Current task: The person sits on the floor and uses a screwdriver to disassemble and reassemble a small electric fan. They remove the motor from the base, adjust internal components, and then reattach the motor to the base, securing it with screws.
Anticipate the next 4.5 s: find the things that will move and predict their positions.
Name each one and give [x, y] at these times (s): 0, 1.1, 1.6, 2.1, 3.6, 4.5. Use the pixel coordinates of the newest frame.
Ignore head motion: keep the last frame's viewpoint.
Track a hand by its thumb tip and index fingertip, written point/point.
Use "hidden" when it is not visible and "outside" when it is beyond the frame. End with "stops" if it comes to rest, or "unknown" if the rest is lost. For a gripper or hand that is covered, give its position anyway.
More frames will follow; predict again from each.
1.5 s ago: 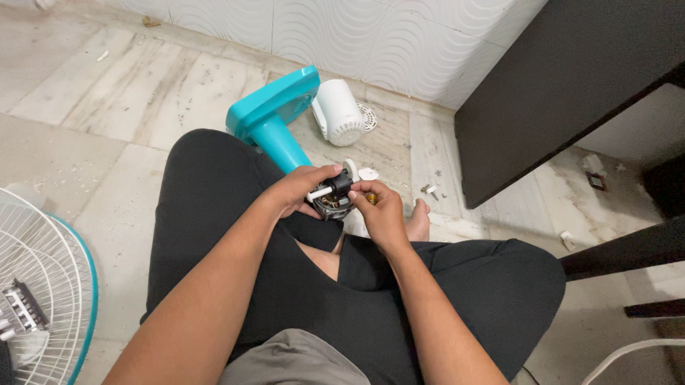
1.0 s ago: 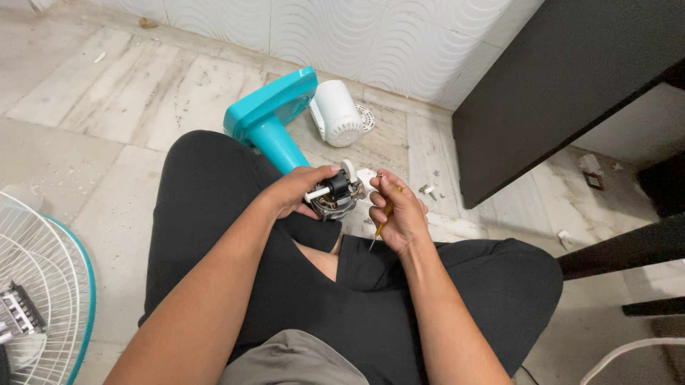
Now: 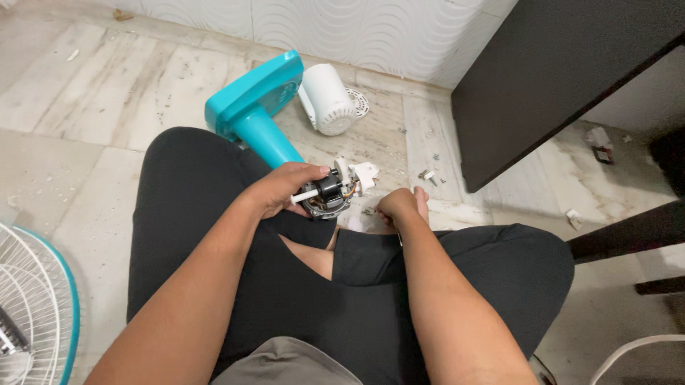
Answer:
yellow-handled screwdriver: [399, 233] [364, 189] [364, 188] [363, 187] [363, 202] [393, 165]
left hand: [325, 167]/[331, 181] [322, 157]/[329, 174] [320, 159]/[328, 156] [330, 194]/[331, 163] [329, 216]/[333, 181] [328, 214]/[332, 175]
right hand: [417, 182]/[384, 200] [338, 196]/[340, 180] [342, 192]/[341, 182] [342, 192]/[342, 183] [343, 220]/[358, 215] [399, 152]/[407, 147]

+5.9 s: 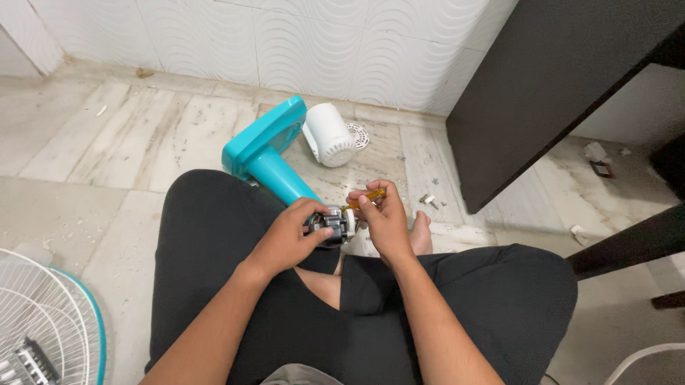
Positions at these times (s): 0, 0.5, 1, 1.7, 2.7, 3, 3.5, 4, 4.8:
fan motor with black gearbox and white bracket: [333, 225] [326, 220] [333, 233] [328, 228] [320, 217] [324, 221] [327, 217] [323, 217] [323, 211]
yellow-handled screwdriver: [362, 200] [357, 196] [365, 208] [384, 197] [353, 216] [351, 223] [351, 220] [350, 219] [348, 214]
left hand: [330, 233]/[327, 214] [319, 221]/[315, 206] [335, 249]/[325, 224] [328, 244]/[314, 225] [317, 219]/[301, 211] [319, 223]/[312, 206] [324, 243]/[316, 200] [324, 240]/[312, 197] [326, 233]/[313, 196]
right hand: [362, 198]/[367, 187] [362, 194]/[365, 185] [382, 199]/[373, 197] [397, 190]/[393, 184] [340, 226]/[340, 226] [335, 237]/[336, 236] [337, 232]/[337, 228] [335, 230]/[337, 230] [334, 219]/[335, 226]

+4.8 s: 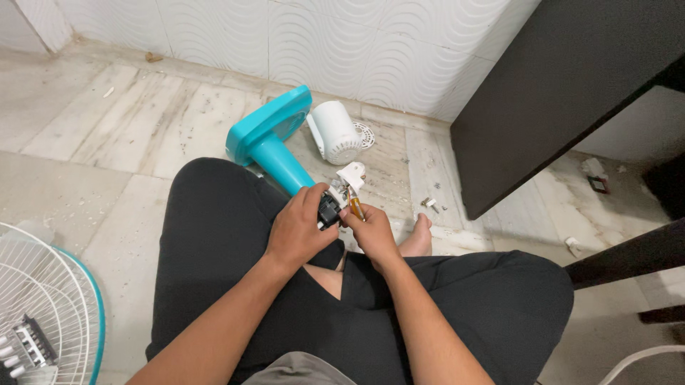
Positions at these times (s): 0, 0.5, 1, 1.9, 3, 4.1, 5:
fan motor with black gearbox and white bracket: [332, 203] [330, 200] [329, 200] [340, 175] [331, 163] [338, 186] [340, 185]
yellow-handled screwdriver: [355, 207] [353, 206] [355, 206] [446, 163] [358, 179] [364, 198] [364, 189]
teal fan base: [269, 135] [269, 135] [269, 135] [269, 135] [272, 107] [262, 112] [270, 125]
left hand: [335, 224]/[325, 187] [336, 217]/[322, 182] [333, 218]/[321, 181] [343, 190]/[341, 149] [332, 174]/[328, 144] [333, 203]/[335, 171] [332, 197]/[334, 174]
right hand: [341, 212]/[342, 219] [342, 207]/[340, 216] [342, 208]/[342, 214] [431, 161]/[429, 164] [343, 177]/[344, 171] [347, 205]/[354, 188] [349, 204]/[349, 187]

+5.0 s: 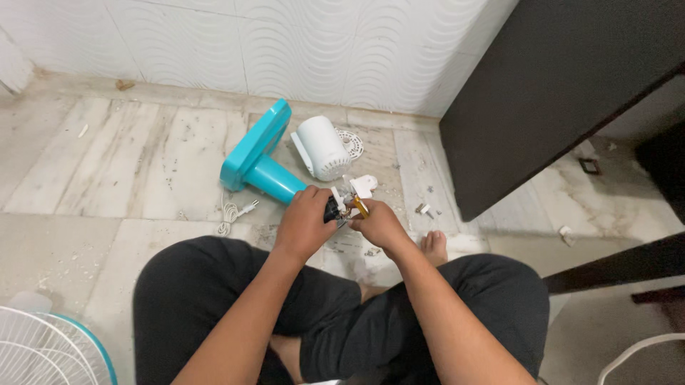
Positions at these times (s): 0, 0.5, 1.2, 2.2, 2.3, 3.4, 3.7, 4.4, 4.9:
fan motor with black gearbox and white bracket: [336, 206] [338, 189] [337, 173] [332, 172] [332, 175] stops
yellow-handled screwdriver: [360, 205] [364, 205] [411, 168] [401, 149] [394, 166] [360, 198] [372, 194] [393, 187] [387, 189]
teal fan base: [260, 157] [245, 136] [261, 128] [258, 135] [256, 137] stops
left hand: [330, 222]/[330, 198] [341, 202]/[336, 172] [340, 188]/[336, 158] [336, 187]/[329, 157] [335, 192]/[332, 166] stops
right hand: [347, 223]/[345, 205] [349, 209]/[354, 191] [401, 168]/[403, 168] [387, 155]/[392, 153] [378, 173]/[382, 170] [346, 198]/[346, 193] [353, 194]/[353, 190] [388, 181]/[381, 184] [383, 180]/[375, 186]

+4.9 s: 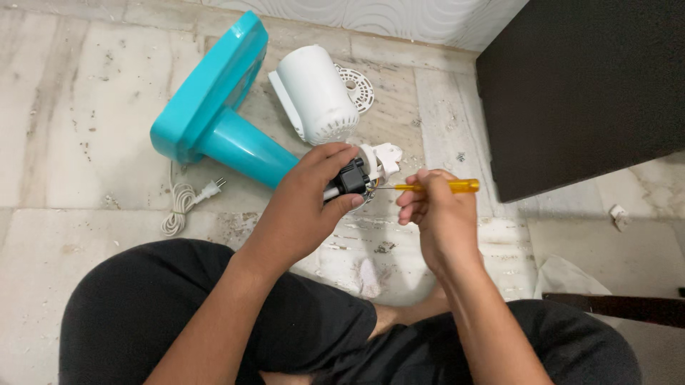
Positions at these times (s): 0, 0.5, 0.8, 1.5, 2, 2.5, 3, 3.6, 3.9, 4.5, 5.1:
fan motor with black gearbox and white bracket: [355, 176] [355, 181] [353, 176] [354, 172] [352, 174] [351, 174] [352, 173] [344, 168] [344, 166] [340, 174] [351, 175]
yellow-handled screwdriver: [430, 187] [429, 189] [409, 192] [422, 187] [419, 189] [412, 188] [395, 193] [403, 196] [430, 179] [412, 186] [389, 198]
left hand: [361, 201]/[357, 151] [360, 208]/[357, 157] [358, 205]/[355, 153] [358, 197]/[352, 147] [357, 199]/[351, 150] [356, 200]/[352, 150] [352, 199]/[351, 150] [351, 187]/[343, 141] [347, 181]/[341, 142] [343, 193]/[340, 160] [352, 195]/[354, 168]
right hand: [425, 172]/[410, 180] [420, 171]/[407, 185] [409, 175]/[401, 190] [417, 169]/[407, 182] [415, 171]/[400, 185] [412, 167]/[395, 185] [398, 174]/[387, 190] [375, 188]/[381, 176] [407, 173]/[396, 171] [390, 182]/[388, 182] [382, 188]/[375, 191]

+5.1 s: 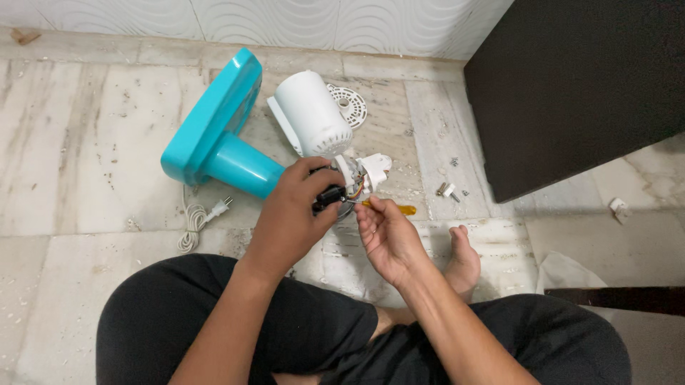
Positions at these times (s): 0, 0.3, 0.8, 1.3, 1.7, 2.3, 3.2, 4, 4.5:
fan motor with black gearbox and white bracket: [337, 189] [340, 183] [339, 179] [350, 175] [354, 172] [358, 174] [353, 173] [353, 180] [343, 220]
yellow-handled screwdriver: [383, 206] [384, 212] [390, 206] [396, 207] [395, 210] [401, 213] [402, 211] [390, 205] [374, 210]
teal fan base: [218, 135] [217, 136] [212, 140] [214, 140] [212, 141] [218, 143] [228, 144] [236, 146] [236, 140]
left hand: [340, 208]/[339, 183] [343, 210]/[347, 192] [337, 202]/[347, 186] [356, 203]/[365, 184] [364, 200]/[364, 187] [363, 200]/[360, 178] [360, 203]/[359, 179] [351, 199]/[350, 184] [331, 219]/[328, 207]
right hand: [376, 198]/[370, 201] [377, 201]/[371, 207] [378, 196]/[371, 201] [387, 195]/[381, 200] [386, 197]/[377, 198] [383, 197]/[373, 197] [383, 193]/[369, 194] [378, 194]/[367, 198] [368, 202]/[353, 207]

